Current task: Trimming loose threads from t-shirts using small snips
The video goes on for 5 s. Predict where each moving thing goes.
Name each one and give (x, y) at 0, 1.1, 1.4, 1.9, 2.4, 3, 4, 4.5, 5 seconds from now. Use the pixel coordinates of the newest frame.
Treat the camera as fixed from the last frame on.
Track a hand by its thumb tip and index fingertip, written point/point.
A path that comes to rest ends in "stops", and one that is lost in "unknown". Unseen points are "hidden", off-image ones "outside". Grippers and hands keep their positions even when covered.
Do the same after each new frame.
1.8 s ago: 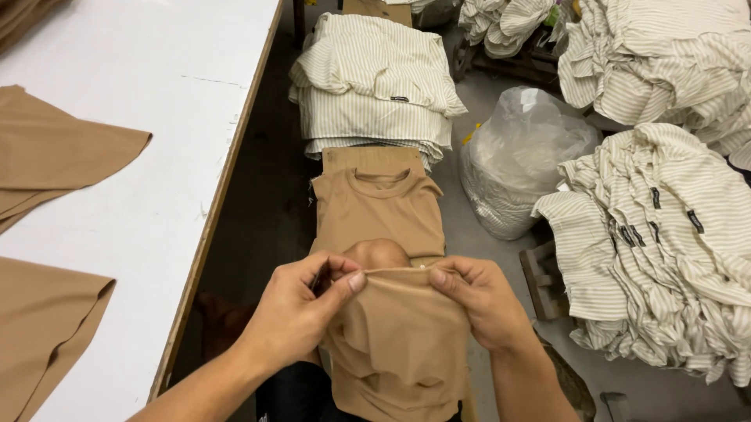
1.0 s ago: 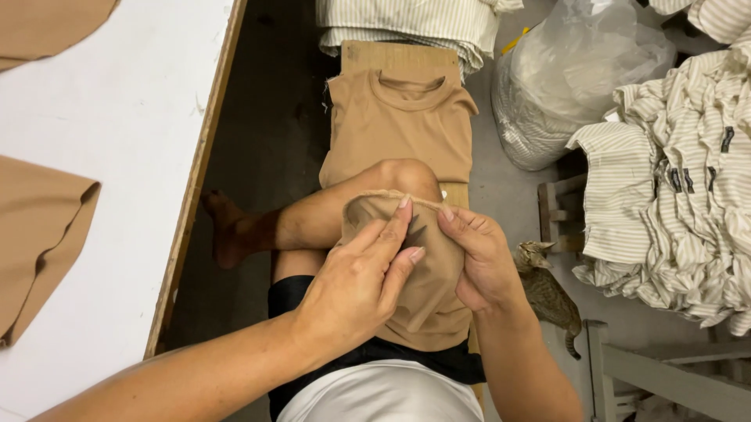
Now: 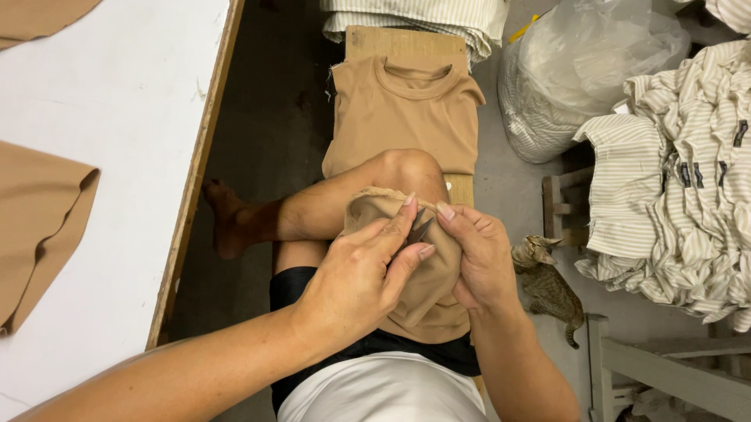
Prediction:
tan t-shirt: (422, 279) (422, 281) (422, 281) (422, 285) (419, 293) (408, 299) (406, 291) (397, 299) (396, 296)
small blue-handled thread snips: (417, 229) (413, 225) (415, 225) (415, 229) (402, 224) (373, 231) (378, 232) (381, 233) (371, 215)
left hand: (424, 252)/(417, 198) (420, 246)/(416, 200) (421, 250)/(417, 202) (423, 249)/(418, 198) (417, 242)/(410, 191) (399, 235)/(398, 186) (363, 197)/(374, 165) (414, 236)/(418, 223) (395, 218)/(389, 219)
right hand: (443, 208)/(429, 221) (440, 213)/(422, 221) (439, 217)/(423, 224) (429, 231)/(424, 228) (422, 233)/(423, 230) (412, 236)/(404, 231) (460, 213)/(453, 216) (438, 224)/(433, 230) (440, 223)/(431, 225)

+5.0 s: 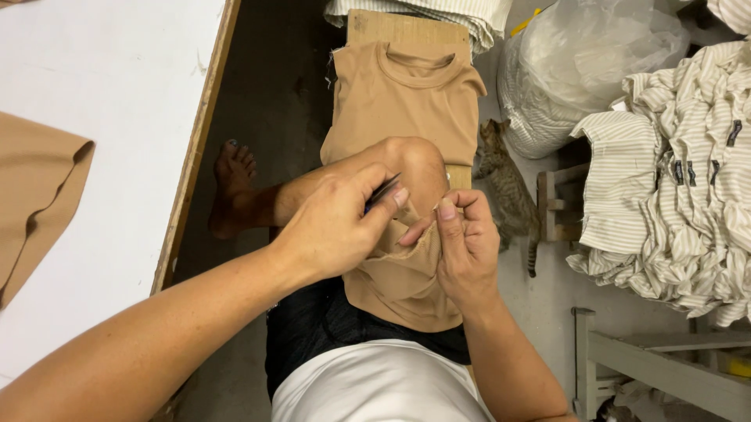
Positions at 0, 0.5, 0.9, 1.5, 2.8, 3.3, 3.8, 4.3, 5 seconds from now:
tan t-shirt: (402, 275) (396, 270) (402, 278) (406, 273) (428, 265) (414, 273) (430, 276) (416, 265) (419, 248)
small blue-handled thread snips: (380, 193) (362, 176) (385, 199) (380, 216) (386, 245) (369, 215) (276, 177) (381, 222) (369, 221)
left hand: (404, 197)/(398, 199) (396, 170)/(400, 172) (416, 204)/(407, 201) (410, 214)/(397, 233) (366, 230)/(371, 229) (403, 209)/(413, 237) (310, 117)/(317, 170) (394, 230)/(375, 223) (382, 224)/(370, 225)
right hand: (449, 203)/(439, 206) (433, 213)/(427, 218) (424, 216)/(416, 217) (403, 222)/(396, 231) (477, 240)/(465, 254) (426, 253)/(426, 260) (489, 248)/(477, 254) (439, 219)/(431, 203) (413, 243)/(402, 225)

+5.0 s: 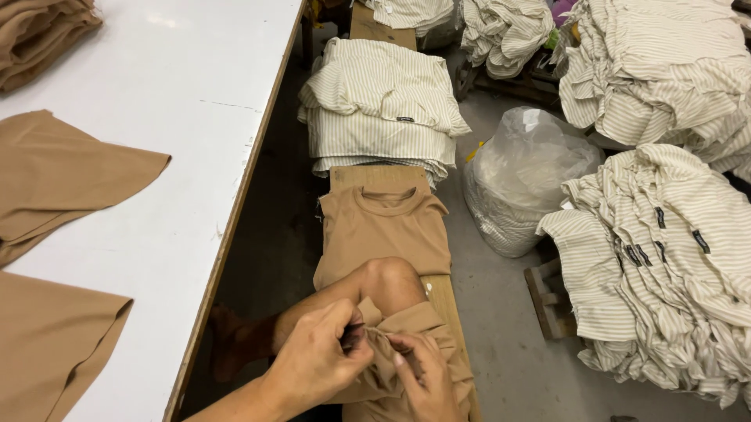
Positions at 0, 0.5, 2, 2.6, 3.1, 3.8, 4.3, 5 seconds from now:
tan t-shirt: (399, 358) (400, 360) (390, 356) (441, 359) (401, 366) (395, 369) (407, 361) (400, 382)
small blue-handled thread snips: (350, 336) (353, 351) hidden hidden (363, 336) (307, 283) (333, 300) (372, 325)
left hand: (362, 338)/(350, 340) (367, 351)/(358, 354) (387, 411)/(359, 421) (382, 382)/(355, 369) (371, 354)/(357, 350) (328, 272)/(308, 278) (282, 249)/(289, 215) (387, 329)/(375, 332)
right hand: (395, 354)/(385, 338) (403, 351)/(392, 343) (387, 366)/(391, 349) (549, 334)/(558, 345) (425, 351)/(426, 318) (433, 323)/(427, 321) (474, 304)/(467, 305) (420, 316)/(414, 316)

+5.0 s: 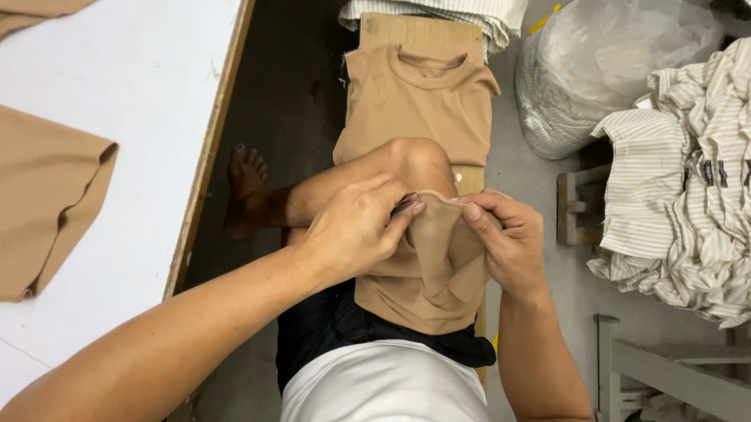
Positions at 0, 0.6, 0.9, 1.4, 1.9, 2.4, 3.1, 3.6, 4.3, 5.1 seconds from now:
tan t-shirt: (425, 267) (443, 243) (440, 236) (439, 228) (413, 237) (425, 234) (411, 240) (417, 241) (412, 242) (424, 241)
small blue-handled thread snips: (402, 205) hidden hidden hidden hidden (401, 239) (381, 218) (363, 198) (337, 205) (389, 260)
left hand: (419, 212)/(404, 213) (411, 216)/(404, 229) (408, 214)/(407, 233) (401, 207)/(393, 226) (356, 146)/(349, 172) (379, 238)/(384, 232) (365, 212)/(374, 208) (393, 192)/(388, 217) (353, 147)/(359, 172) (384, 261)/(382, 251)
right hand: (461, 203)/(452, 202) (426, 148)/(436, 125) (389, 239)/(400, 222) (407, 245)/(394, 229) (421, 247)/(415, 228) (416, 259)/(415, 256) (440, 242)/(432, 235) (430, 232)/(423, 239) (419, 261)/(418, 237) (424, 256)/(412, 249)

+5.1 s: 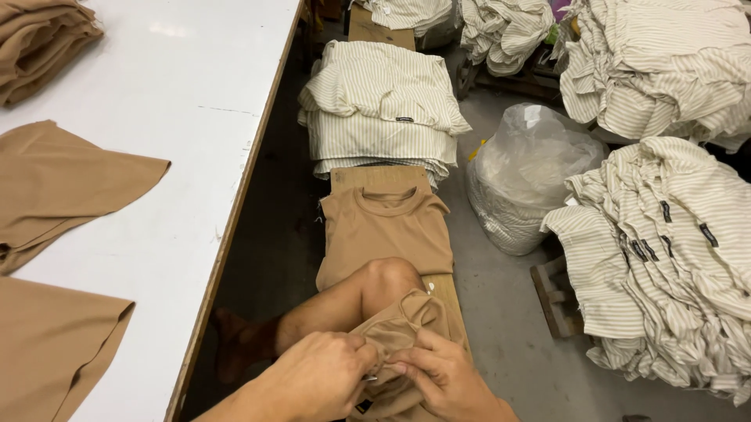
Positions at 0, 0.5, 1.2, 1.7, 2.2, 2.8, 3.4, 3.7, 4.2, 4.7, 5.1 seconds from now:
tan t-shirt: (397, 352) (396, 356) (397, 356) (405, 347) (402, 348) (395, 355) (403, 359) (397, 362) (387, 363) (399, 351) (412, 364)
small blue-handled thread snips: (368, 376) (356, 369) (323, 305) (323, 342) (332, 351) (326, 340) (287, 312) (327, 331) (314, 309) (382, 384) (359, 370)
left hand: (364, 377)/(362, 368) (347, 361)/(344, 362) (339, 298)/(326, 313) (340, 294)/(340, 315) (346, 298)/(353, 316) (345, 287)/(348, 315) (297, 253)/(306, 274) (340, 282)/(345, 299) (338, 293)/(339, 314) (386, 387)/(364, 388) (367, 380)/(341, 382)
right hand: (398, 366)/(387, 362) (418, 367)/(421, 369) (454, 358)/(451, 365) (399, 385)/(388, 355) (384, 380)/(383, 348) (413, 366)/(425, 373) (469, 377)/(477, 389) (430, 372)/(432, 348) (387, 363)/(374, 354) (396, 386)/(398, 378) (468, 382)/(483, 390)

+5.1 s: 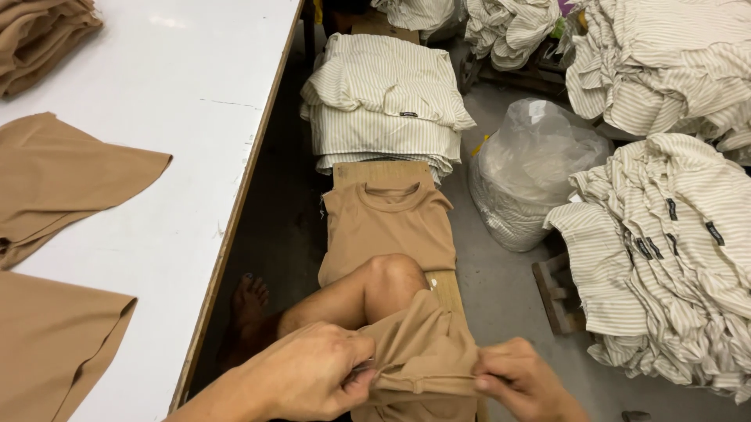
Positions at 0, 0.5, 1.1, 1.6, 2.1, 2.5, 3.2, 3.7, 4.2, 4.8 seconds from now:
tan t-shirt: (417, 361) (419, 359) (401, 362) (402, 366) (401, 366) (409, 361) (413, 355) (403, 353) (398, 363) (413, 353)
small blue-handled thread snips: (364, 367) (370, 349) (378, 368) (347, 361) (311, 353) (301, 331) (331, 357) (335, 335) (340, 314) (348, 365)
left hand: (372, 377)/(345, 378) (375, 360)/(350, 365) (365, 369)/(364, 365) (334, 339)/(335, 328) (346, 296)/(334, 323) (335, 282)/(324, 315) (368, 316)/(378, 331) (388, 376)/(347, 383) (372, 312)/(339, 331) (356, 292)/(373, 329)
right hand: (474, 380)/(488, 388) (463, 352)/(477, 343) (403, 365)/(400, 364) (436, 354)/(434, 362) (440, 366)/(435, 369) (489, 370)/(500, 385) (379, 368)/(376, 369) (397, 377)/(390, 366) (429, 361)/(426, 364) (388, 374)/(389, 379)

